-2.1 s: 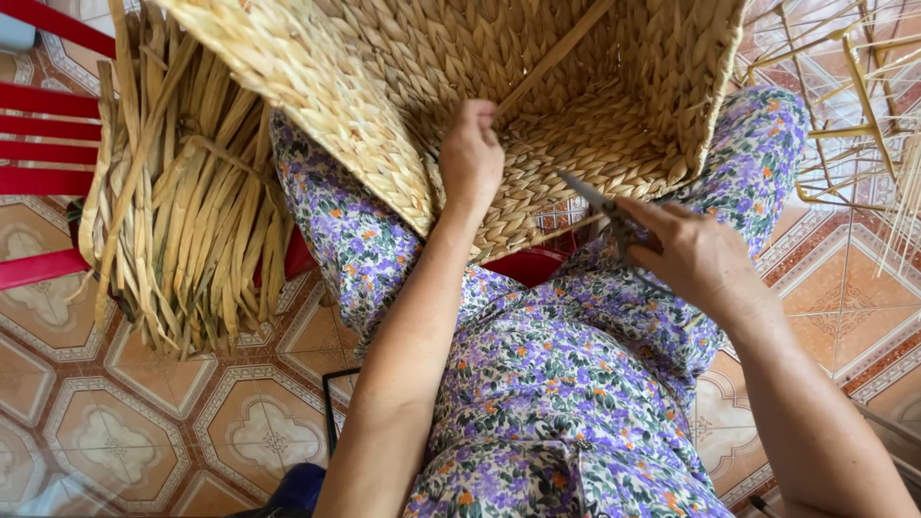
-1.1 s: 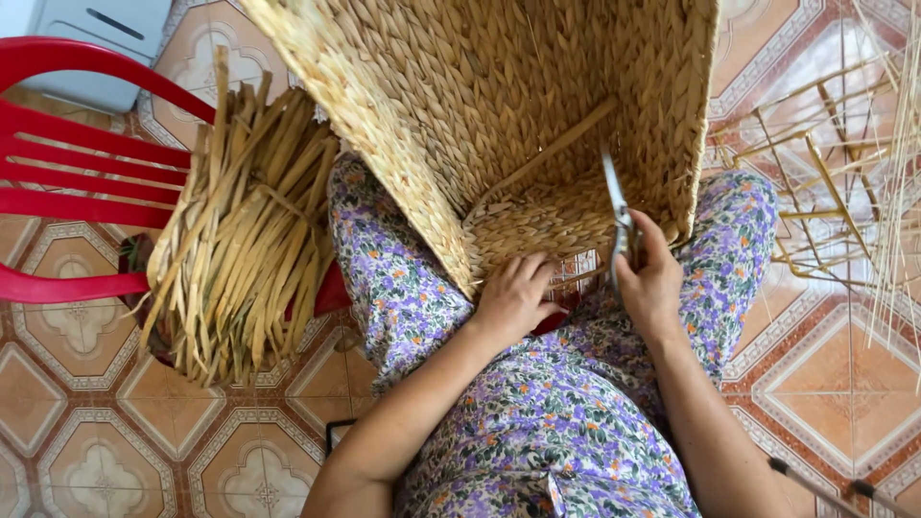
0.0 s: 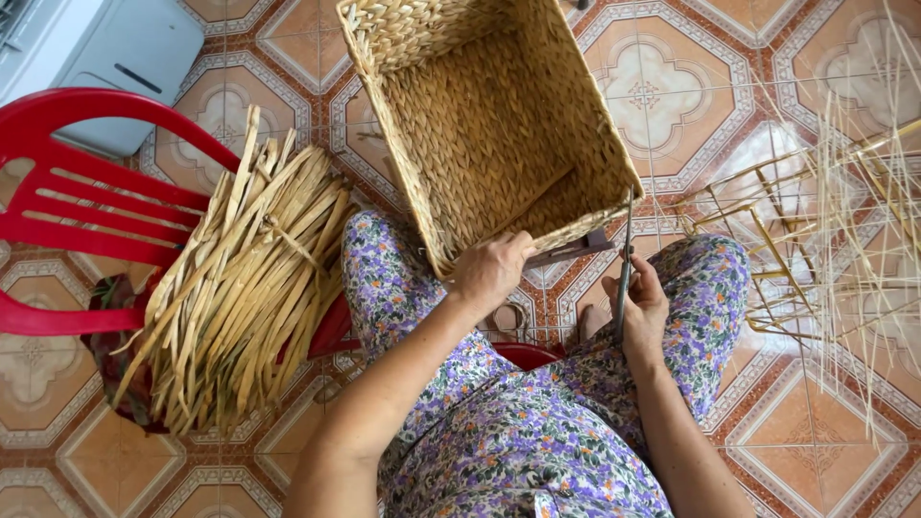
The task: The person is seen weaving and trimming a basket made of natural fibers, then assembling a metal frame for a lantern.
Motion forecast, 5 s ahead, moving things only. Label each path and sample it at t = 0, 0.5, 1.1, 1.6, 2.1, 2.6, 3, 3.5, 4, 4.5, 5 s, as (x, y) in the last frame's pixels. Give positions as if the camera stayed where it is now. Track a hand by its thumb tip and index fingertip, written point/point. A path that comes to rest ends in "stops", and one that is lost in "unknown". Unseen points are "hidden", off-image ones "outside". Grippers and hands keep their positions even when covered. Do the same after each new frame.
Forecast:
woven rectangular fiber basket: (486, 122) (454, 94) (221, 44) (217, 68) (249, 35) (300, 81) (421, 118) (507, 169) (505, 192) (531, 177) (523, 183)
dark metal scissors: (626, 259) (624, 258) (553, 143) outside outside (601, 127) (617, 275) (744, 399) (704, 397) (671, 396) (649, 374)
left hand: (534, 246)/(520, 255) (401, 63)/(410, 78) (104, 76)/(128, 76) (152, 188)/(169, 169) (159, 164)/(181, 145) (80, 108)/(113, 77) (218, 84)/(274, 44) (399, 145)/(433, 102) (327, 219)/(324, 185) (538, 368)/(529, 362) (525, 373)/(528, 387)
right hand: (608, 281)/(625, 256) (610, 279)/(625, 252) (541, 166)/(546, 145) outside outside (588, 138)/(583, 128) (602, 268)/(608, 250) (793, 463)/(707, 392) (706, 437)/(666, 387) (727, 438)/(642, 386) (682, 418)/(645, 383)

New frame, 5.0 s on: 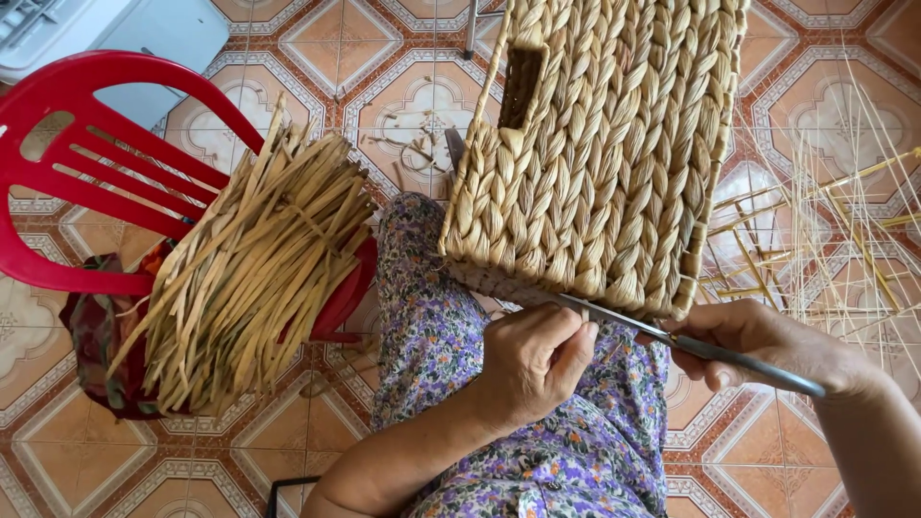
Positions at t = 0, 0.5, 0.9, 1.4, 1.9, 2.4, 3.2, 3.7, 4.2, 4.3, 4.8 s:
woven rectangular fiber basket: (597, 155) (593, 148) (639, 161) (714, 209) (666, 188) (597, 183) (596, 203) (590, 205) (570, 203) (570, 203) (553, 227)
dark metal scissors: (684, 344) (787, 338) (595, 143) (837, 153) (920, 207) (772, 178) (783, 211) (791, 210) (763, 241) (749, 242) (733, 245)
single dried fiber strip: hidden hidden hidden (555, 174) (555, 174) (555, 174) (583, 175) (536, 157) (468, 132) stops
left hand: (588, 323)/(586, 338) (395, 261)/(383, 250) (480, 265)/(516, 272) (508, 241)/(487, 218) (461, 215)/(462, 187) (455, 228)/(452, 205) (505, 223)/(499, 221) (340, 127)/(318, 92) (657, 232)/(668, 230) (646, 233)/(651, 240) (645, 255)/(649, 258)
right hand: (720, 377)/(674, 358) (758, 402)/(715, 321) (584, 220)/(622, 135) (821, 216)/(843, 147) (846, 224)/(896, 182) (752, 208)/(775, 178) (750, 230)/(778, 206) (758, 223)/(783, 207) (770, 274)/(775, 233) (765, 275)/(760, 233) (735, 276)/(747, 259)

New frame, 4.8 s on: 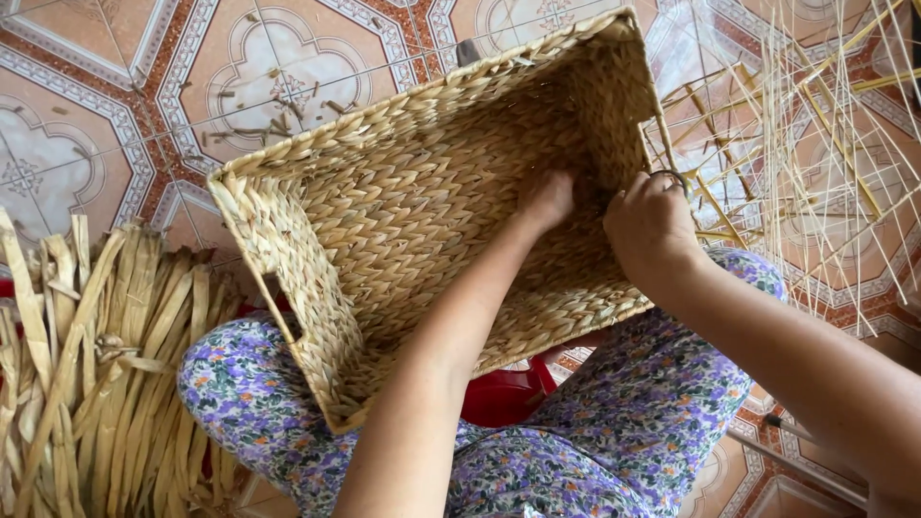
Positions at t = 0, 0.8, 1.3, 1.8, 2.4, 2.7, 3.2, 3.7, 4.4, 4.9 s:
woven rectangular fiber basket: (439, 216) (421, 224) (452, 221) (459, 212) (459, 212) (488, 211) (500, 202) (492, 199) (504, 184) (503, 184)
dark metal scissors: (633, 194) (627, 184) (611, 187) (599, 219) (516, 306) (339, 314) (306, 308) (347, 311) (359, 311) (385, 236)
left hand: (562, 185)/(568, 184) (551, 166)/(561, 172) (565, 167)/(571, 185) (544, 182)/(538, 182) (172, 320)/(163, 301) (251, 229)/(243, 226) (250, 222)/(247, 232) (245, 226)/(248, 221) (267, 211)/(255, 207) (287, 188)/(279, 202)
right hand: (643, 234)/(652, 208) (640, 228)/(654, 186) (627, 218)/(636, 193) (622, 252)/(613, 199) (502, 348)/(505, 283) (330, 353)/(349, 297) (291, 338)/(307, 294) (333, 339)/(350, 312) (346, 348)/(371, 300) (371, 254)/(390, 241)

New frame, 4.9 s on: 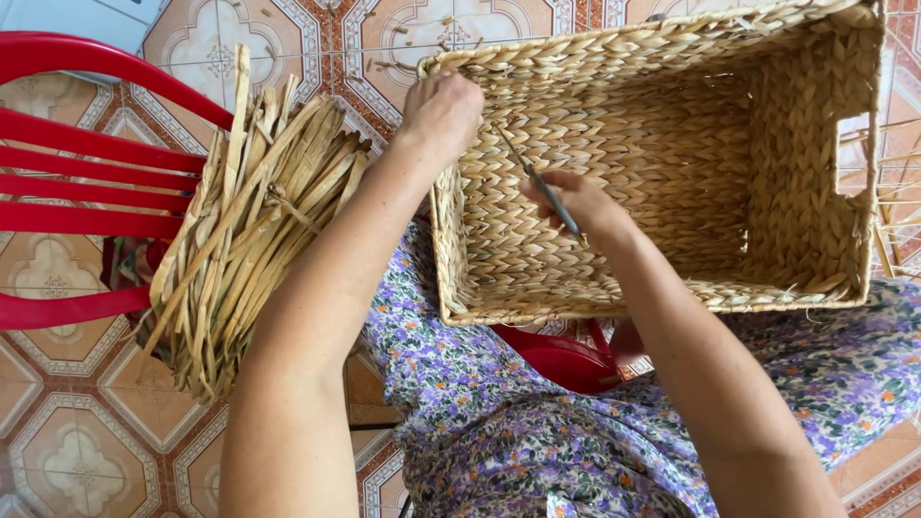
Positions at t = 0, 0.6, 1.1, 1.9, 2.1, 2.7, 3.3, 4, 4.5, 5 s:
woven rectangular fiber basket: (655, 170) (659, 168) (665, 163) (604, 157) (611, 162) (605, 153) stops
dark metal scissors: (535, 178) (512, 145) (627, 190) (860, 279) (601, 325) (541, 299) (619, 276) (634, 247) (629, 247) (623, 250)
left hand: (463, 110)/(451, 120) (466, 140)/(461, 159) (446, 99)/(391, 45) (402, 125)/(346, 84) (405, 127)/(354, 89) (410, 133)/(361, 94) (411, 136)/(357, 96) (419, 142)/(370, 100) (411, 144)/(359, 104) (410, 146)/(360, 105)
right hand: (523, 188)/(532, 189) (497, 153)/(504, 154) (810, 178)/(827, 147) (831, 272)/(836, 260) (606, 358)/(619, 308) (557, 343)/(552, 281) (625, 308)/(640, 262) (632, 276)/(642, 237) (627, 275)/(640, 235) (625, 282)/(635, 240)

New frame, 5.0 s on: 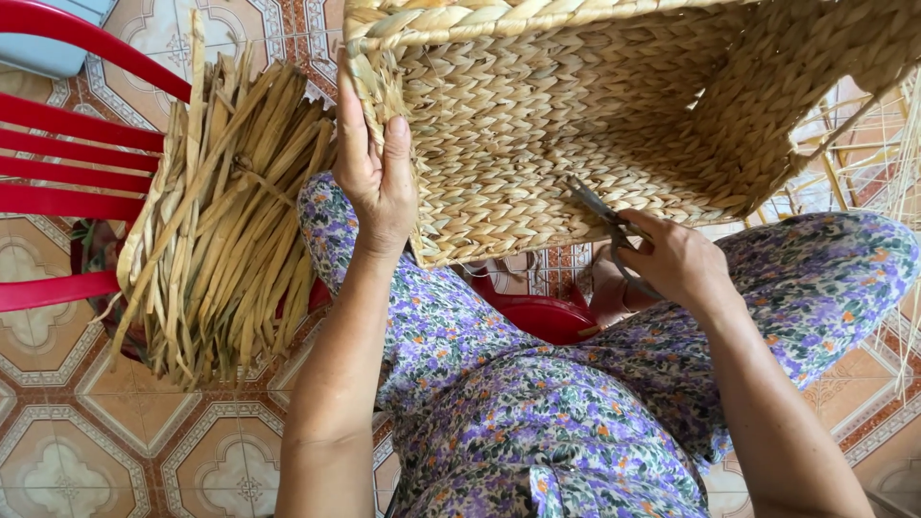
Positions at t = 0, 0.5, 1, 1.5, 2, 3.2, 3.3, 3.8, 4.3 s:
woven rectangular fiber basket: (597, 118) (597, 118) (601, 115) (597, 116) (597, 117) (534, 86) (525, 93) (518, 89) (525, 81)
dark metal scissors: (613, 222) (609, 215) (603, 210) (600, 215) (561, 240) (831, 342) outside (854, 322) outside
left hand: (394, 119)/(341, 76) (395, 121)/(339, 73) (398, 120)/(344, 78) (393, 116)/(342, 73) (393, 115)/(340, 73) (360, 130)/(299, 89) (358, 139)/(296, 99) (369, 165)/(310, 121) (381, 166)/(327, 124)
right hand: (617, 253)/(625, 211) (606, 241)/(616, 206) (599, 240)/(611, 201) (602, 247)/(608, 208) (571, 268)/(566, 219) (806, 341)/(831, 303) (881, 332)/(914, 314) (841, 299)/(854, 306) (903, 269)/outside

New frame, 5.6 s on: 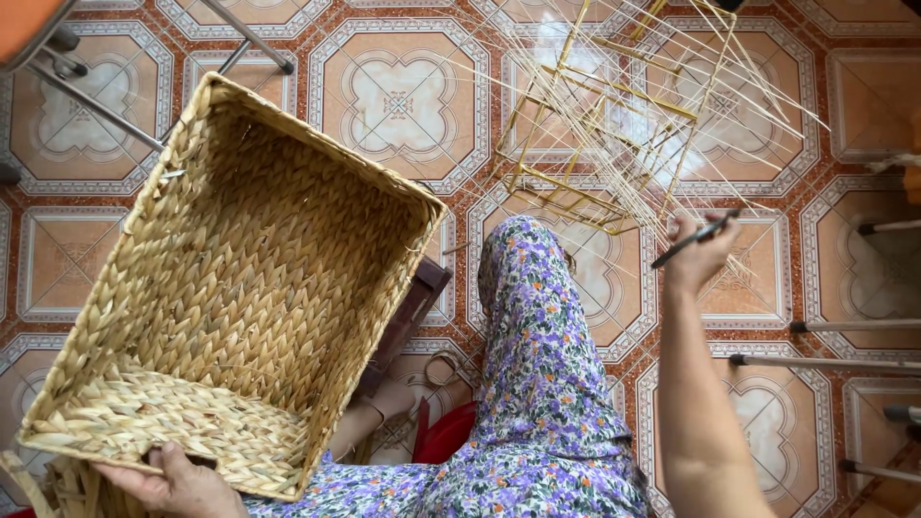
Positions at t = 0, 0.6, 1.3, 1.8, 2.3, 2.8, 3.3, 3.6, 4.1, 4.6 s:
woven rectangular fiber basket: (237, 295) (283, 275) (186, 253) (161, 239) (150, 242) (179, 297) stops
dark metal scissors: (701, 236) (715, 205) (721, 215) (706, 221) (719, 238) (676, 216) (619, 211) (615, 201) (616, 199) (508, 206)
yellow metal frame with thin sticks: (616, 115) (616, 115) (616, 115) (616, 115) (616, 115) (616, 115) (611, 103) (613, 105) (627, 119) (531, 92)
left hand: (174, 446)/(95, 451) (227, 428)/(153, 418) (129, 365)/(91, 345) (98, 326)/(79, 312) (130, 329)/(103, 339) (252, 270)/(254, 260) (581, 186)/(504, 178) (538, 179)/(520, 163) (547, 180)/(546, 163) (428, 190)/(424, 166)
right hand: (687, 220)/(704, 215) (696, 218)/(720, 212) (708, 233)/(718, 229) (686, 232)/(698, 220) (686, 239)/(707, 232) (644, 222)/(667, 214) (588, 215)/(609, 212) (579, 211)/(601, 207) (581, 213)/(604, 201) (477, 226)/(494, 196)

